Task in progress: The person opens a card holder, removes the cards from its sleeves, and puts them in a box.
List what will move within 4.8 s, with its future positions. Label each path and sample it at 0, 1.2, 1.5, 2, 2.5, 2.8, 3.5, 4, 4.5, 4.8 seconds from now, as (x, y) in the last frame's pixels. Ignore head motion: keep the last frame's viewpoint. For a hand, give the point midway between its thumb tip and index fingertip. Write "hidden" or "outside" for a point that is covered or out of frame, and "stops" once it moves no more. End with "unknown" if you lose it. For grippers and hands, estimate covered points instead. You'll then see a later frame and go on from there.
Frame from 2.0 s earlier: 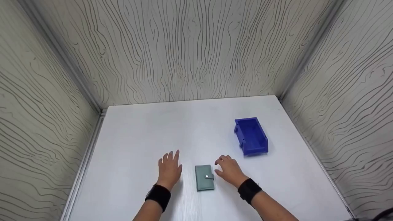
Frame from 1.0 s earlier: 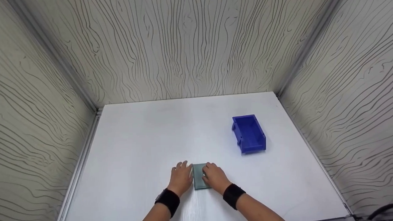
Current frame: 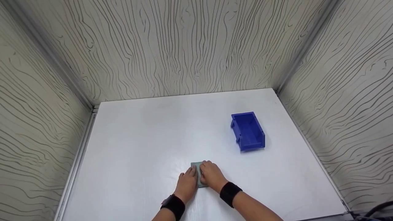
green card holder: (199, 174) (201, 175) (202, 175) (200, 175) (199, 174) (192, 175) stops
left hand: (200, 180) (200, 180) (200, 180) (201, 182) (198, 175) (194, 170) (182, 175) (193, 182) (197, 179) (197, 180)
right hand: (207, 177) (210, 174) (213, 176) (215, 178) (207, 175) (198, 179) (204, 181) stops

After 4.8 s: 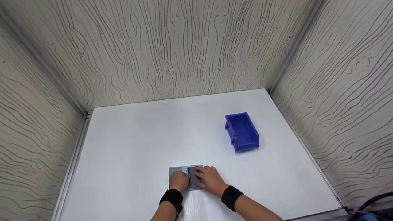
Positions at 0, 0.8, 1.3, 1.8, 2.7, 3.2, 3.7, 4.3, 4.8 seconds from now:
plain black card: (193, 177) (192, 177) (184, 175) (188, 168) (230, 134) (244, 133) (241, 140) stops
left hand: (193, 182) (192, 180) (183, 177) (190, 172) (197, 182) stops
right hand: (200, 183) (200, 185) (200, 185) (195, 179) (235, 144) (247, 138) (247, 143) (247, 145) (232, 145)

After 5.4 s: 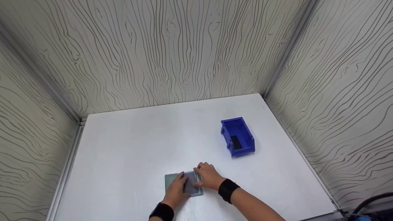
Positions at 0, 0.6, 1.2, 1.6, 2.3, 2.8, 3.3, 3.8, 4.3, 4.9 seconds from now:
black VIP card: hidden (187, 181) (177, 185) (177, 187) (177, 187) (178, 187) (178, 186) (180, 186) (188, 182) (190, 174)
left hand: (193, 191) (194, 184) (178, 182) (174, 185) (174, 186) (176, 185) (175, 185) (175, 186) (175, 186) (189, 179)
right hand: (198, 182) (196, 176) (192, 183) (192, 185) (189, 182) (189, 183) (188, 184) (191, 183) (197, 180) (200, 173)

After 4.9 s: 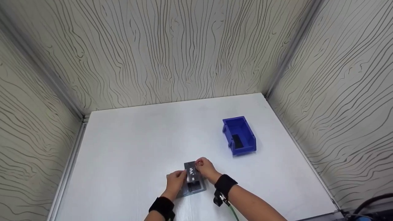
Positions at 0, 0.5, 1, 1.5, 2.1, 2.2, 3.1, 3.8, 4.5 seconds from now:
black VIP card: (192, 172) (190, 170) (194, 168) (212, 146) (236, 134) (237, 135) (237, 140) stops
left hand: (190, 176) (192, 177) (195, 174) (189, 180) (186, 184) stops
right hand: (201, 171) (196, 177) (200, 176) (219, 155) (243, 139) (244, 139) (243, 145) (243, 147) (205, 167)

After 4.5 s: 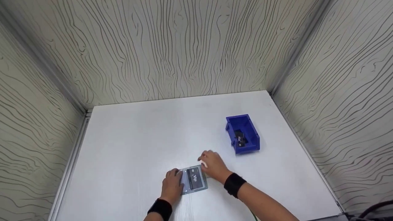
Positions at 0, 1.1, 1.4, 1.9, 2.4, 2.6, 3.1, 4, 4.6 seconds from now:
black VIP card: (195, 179) (195, 179) (193, 179) (193, 179) (193, 179) (192, 178) (192, 179) (184, 174) (189, 167)
left hand: (188, 181) (192, 184) (190, 183) (192, 183) (193, 183) (192, 182) (191, 182) (183, 177) (188, 173)
right hand: (207, 165) (199, 183) (199, 183) (199, 184) (198, 186) (198, 186) (198, 186) (200, 187) (195, 177)

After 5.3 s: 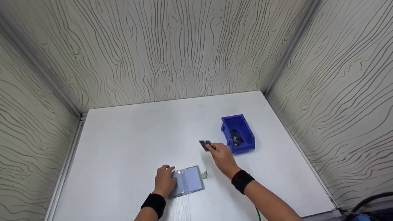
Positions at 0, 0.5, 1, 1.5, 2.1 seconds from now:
black VIP card: (207, 145) (237, 133) (235, 135) (234, 135) hidden
right hand: (213, 153) (242, 137) (242, 140) (241, 141) unknown

